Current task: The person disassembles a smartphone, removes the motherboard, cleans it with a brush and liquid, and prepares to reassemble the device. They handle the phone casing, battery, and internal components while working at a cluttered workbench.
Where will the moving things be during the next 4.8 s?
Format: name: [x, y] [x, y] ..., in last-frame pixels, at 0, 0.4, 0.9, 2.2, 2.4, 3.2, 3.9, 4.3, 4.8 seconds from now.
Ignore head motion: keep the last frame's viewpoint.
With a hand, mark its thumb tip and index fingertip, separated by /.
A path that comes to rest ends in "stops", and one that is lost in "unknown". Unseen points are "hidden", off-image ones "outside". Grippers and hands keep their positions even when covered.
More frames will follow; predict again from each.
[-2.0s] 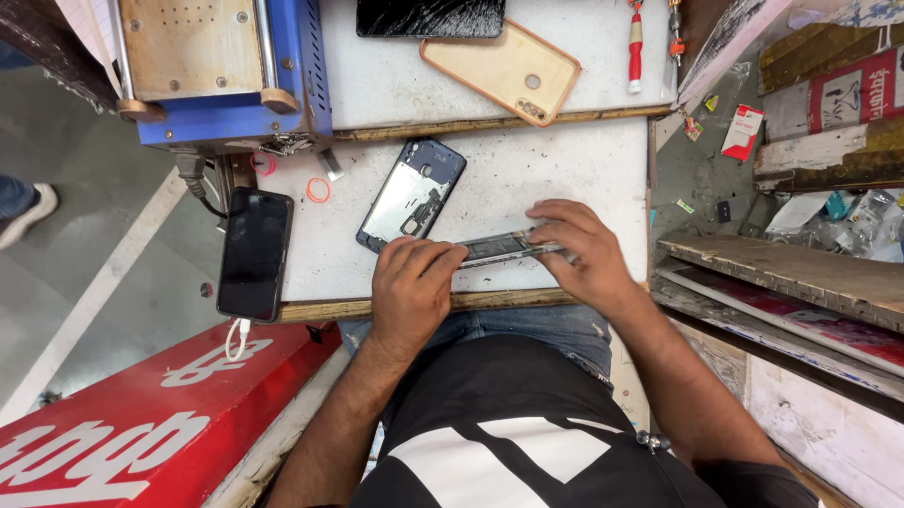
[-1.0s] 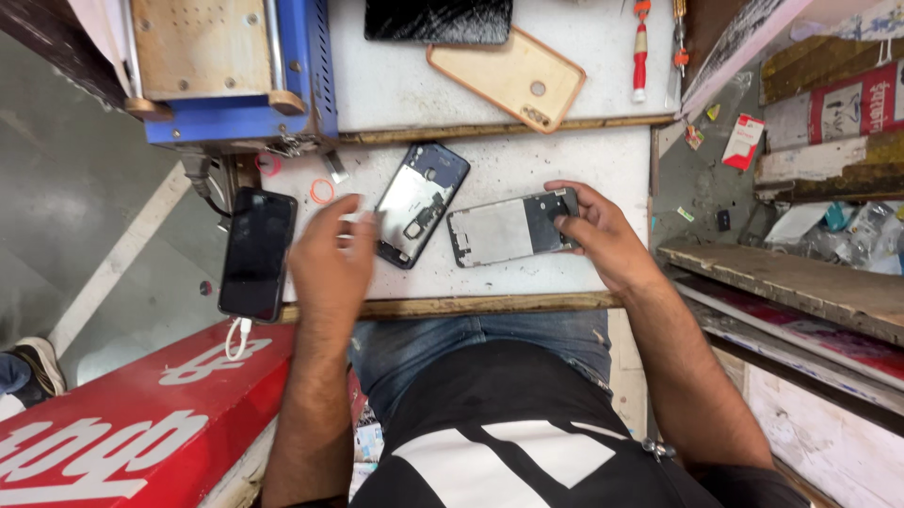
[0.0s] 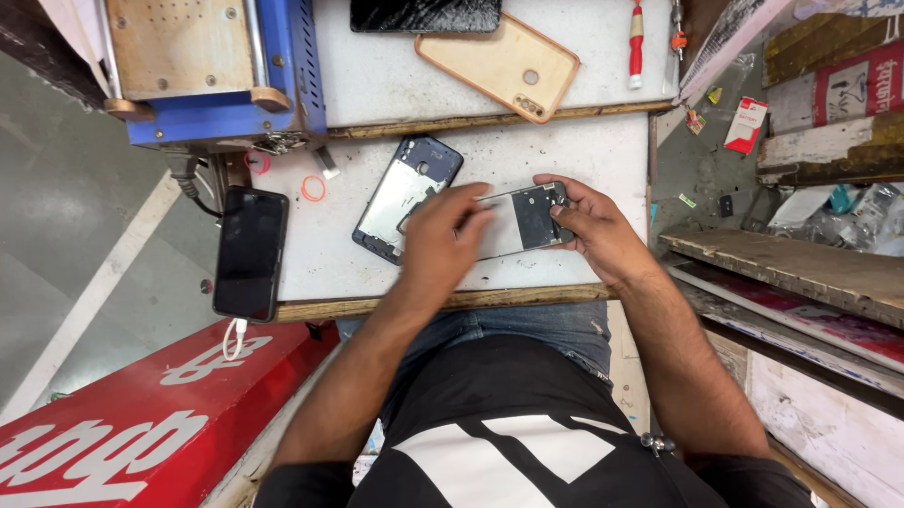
opened smartphone chassis with battery and motherboard: [511, 222] [505, 221] [499, 224] [497, 255] [505, 256] [508, 251] [506, 250] [505, 248] [529, 205]
small thin metal scraper blade: [442, 189] [556, 223] hidden hidden hidden hidden hidden hidden [250, 167]
left hand: [490, 218]/[486, 195] [557, 194]/[558, 179] [555, 193]/[553, 187] [452, 225]/[448, 218] [457, 220]/[451, 212] [480, 215]/[478, 215] [512, 226]/[507, 229] [426, 204]/[420, 206] [259, 166]/[240, 172]
right hand: [552, 207]/[533, 181] [549, 204]/[536, 176] [549, 207]/[533, 182] [545, 268]/[542, 237] [550, 270]/[546, 240] [550, 267]/[546, 235] [550, 267]/[546, 237] [550, 266]/[545, 236] [569, 238]/[576, 206]

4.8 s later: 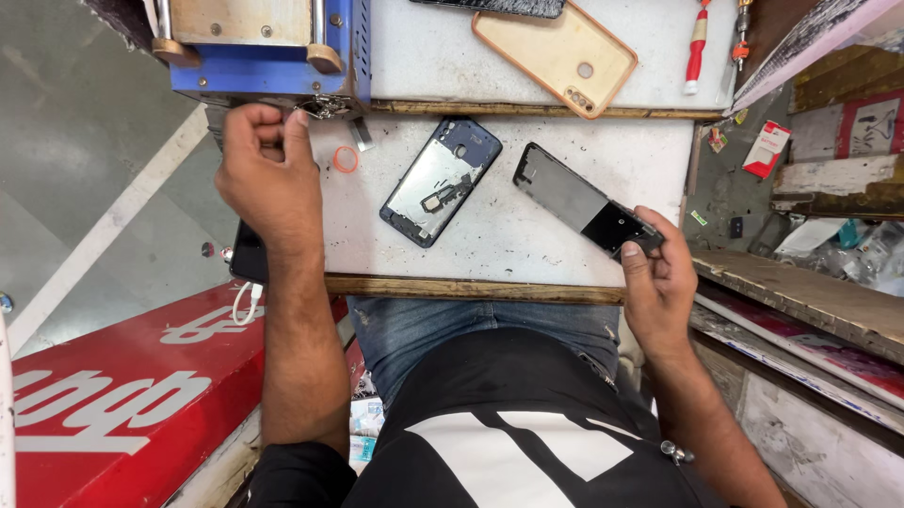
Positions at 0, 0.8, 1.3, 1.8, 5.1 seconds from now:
opened smartphone chassis with battery and motherboard: [586, 203] [561, 210] [558, 203] [523, 206] [503, 218]
blue phone back housing with silver lining: [441, 182] [404, 178] [391, 179] stops
left hand: [300, 114]/[278, 118] [408, 218]/[386, 162] [498, 227]/[487, 185] [464, 243]/[456, 204] outside
right hand: [626, 245]/[640, 211] [605, 230]/[602, 231] [628, 209]/[661, 185] [585, 202]/[614, 148] [579, 208]/[573, 192]

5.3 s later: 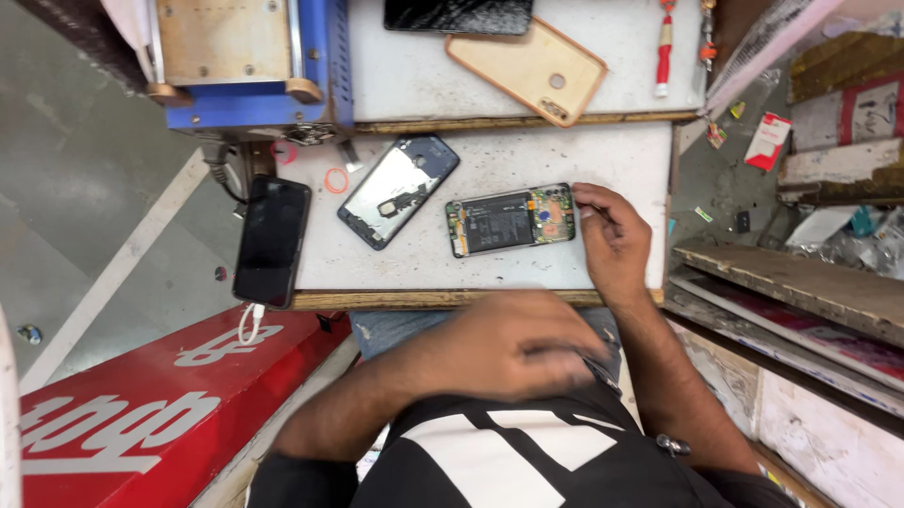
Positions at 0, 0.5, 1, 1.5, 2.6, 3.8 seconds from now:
left hand: [567, 374]/[582, 356] [463, 263]/[464, 253] [443, 247]/[442, 231] [475, 265]/[472, 214] [453, 221]/[452, 201] [342, 167]/[328, 170]
right hand: [586, 207]/[577, 191] [577, 229]/[562, 213] [573, 241]/[561, 225] [557, 250]/[556, 225] [548, 182]/[539, 170] [547, 214]/[546, 188]

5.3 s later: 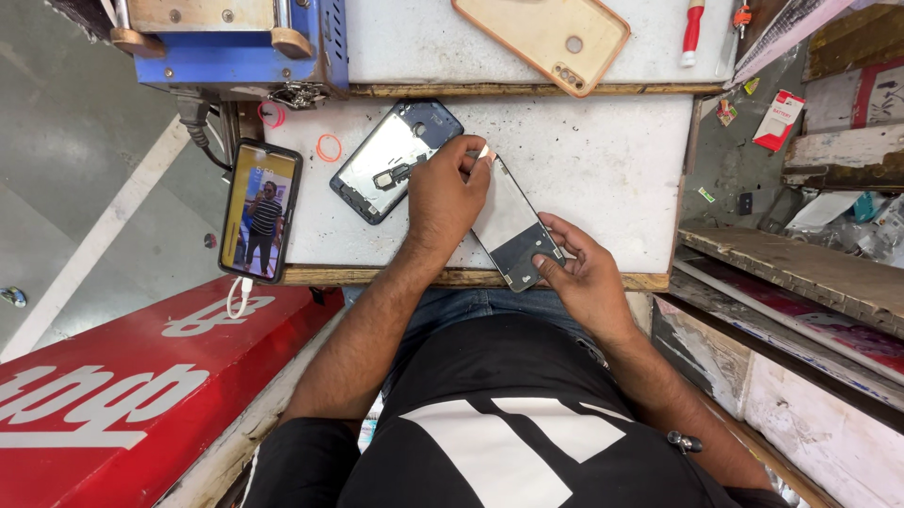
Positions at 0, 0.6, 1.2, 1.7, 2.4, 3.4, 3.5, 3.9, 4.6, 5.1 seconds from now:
opened smartphone chassis with battery and motherboard: [504, 222] [506, 224] [505, 223] [508, 224] [506, 225] [519, 221] [537, 209] [552, 189] [542, 201] [539, 203]
small thin metal scraper blade: [483, 152] [492, 163] [515, 191] [534, 215] [504, 171] [444, 175] [347, 187] [259, 102] [266, 99] [266, 99]
left hand: [488, 162]/[485, 151] [493, 164]/[490, 155] [508, 184]/[509, 177] [525, 208]/[526, 203] [506, 180]/[509, 180] [447, 187]/[442, 169] [371, 162]/[364, 151] [261, 116]/[217, 122] [299, 225]/[244, 160] [409, 221]/[393, 190]
right hand: [537, 259]/[541, 216] [537, 259]/[539, 217] [537, 259]/[539, 216] [537, 260]/[540, 217] [537, 262]/[545, 214] [555, 260]/[567, 208] [576, 252]/[591, 199] [612, 213]/[606, 192] [587, 233]/[577, 211] [573, 248]/[571, 231]

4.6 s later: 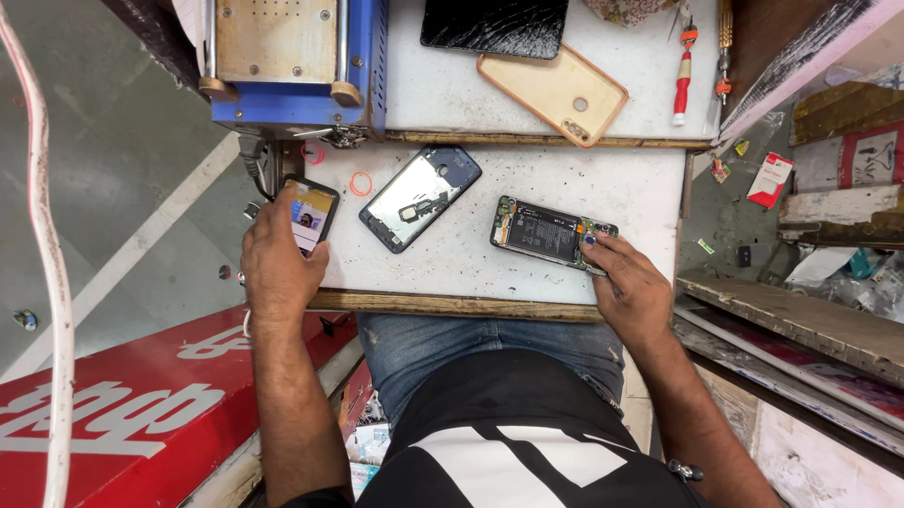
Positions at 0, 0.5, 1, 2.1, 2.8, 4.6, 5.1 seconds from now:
opened smartphone chassis with battery and motherboard: [554, 236] [551, 238] [555, 240] [559, 237] [543, 229] [522, 239] [526, 237]
brownish patterned cleaning rag: [630, 10] [630, 10] [630, 10] [630, 10] [630, 10] hidden [609, 116]
left hand: [327, 250]/[286, 188] [432, 247]/[419, 219] [507, 261]/[504, 230] [503, 248]/[501, 239] [492, 248]/[487, 232] unknown
right hand: [596, 267]/[586, 245] [583, 281]/[581, 264] [606, 272]/[613, 239] [605, 228]/[607, 216] [600, 230]/[600, 226] [565, 241]/[583, 193] [567, 238]/[586, 191]

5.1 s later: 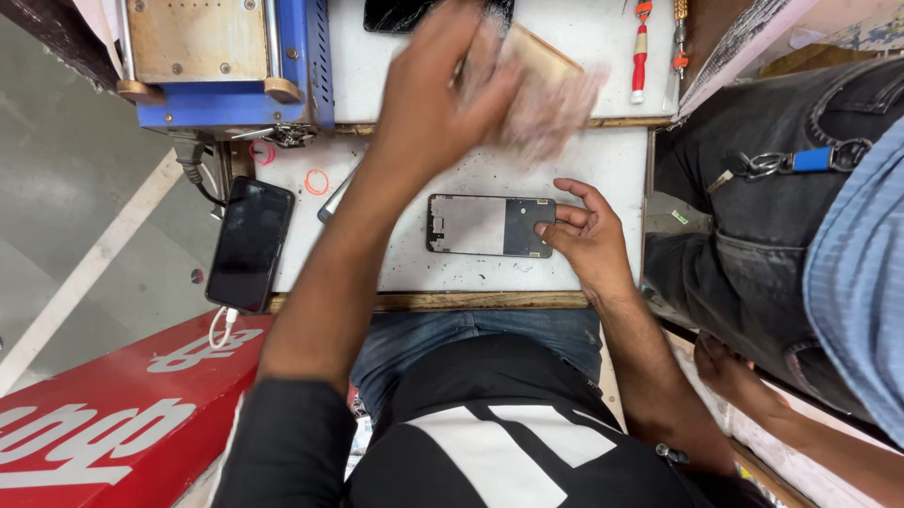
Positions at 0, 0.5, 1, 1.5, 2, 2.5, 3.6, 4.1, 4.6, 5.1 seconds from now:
opened smartphone chassis with battery and motherboard: [492, 226] [490, 231] [490, 232] [498, 231] [500, 233] [498, 232] [507, 220] [517, 232] [518, 231] [505, 236]
brownish patterned cleaning rag: [537, 102] [508, 223] [472, 224] [499, 218] [454, 234] [533, 256] hidden hidden hidden hidden
left hand: [515, 61]/[495, 25] [515, 216]/[527, 207] [542, 234]/[552, 217] [497, 218]/[503, 212] [444, 232]/[445, 222] [537, 278]/[543, 264] [365, 251]/[363, 238] [455, 259]/[461, 242] [466, 264]/[467, 242] [445, 233]/[443, 215]
right hand: [533, 225]/[550, 174] [533, 230]/[555, 180] [539, 229]/[556, 179] [540, 233]/[559, 184] [543, 234]/[562, 187] [543, 233]/[560, 190] [553, 226]/[567, 178] [569, 232]/[569, 244] [578, 248]/[565, 239] [548, 221]/[565, 183]

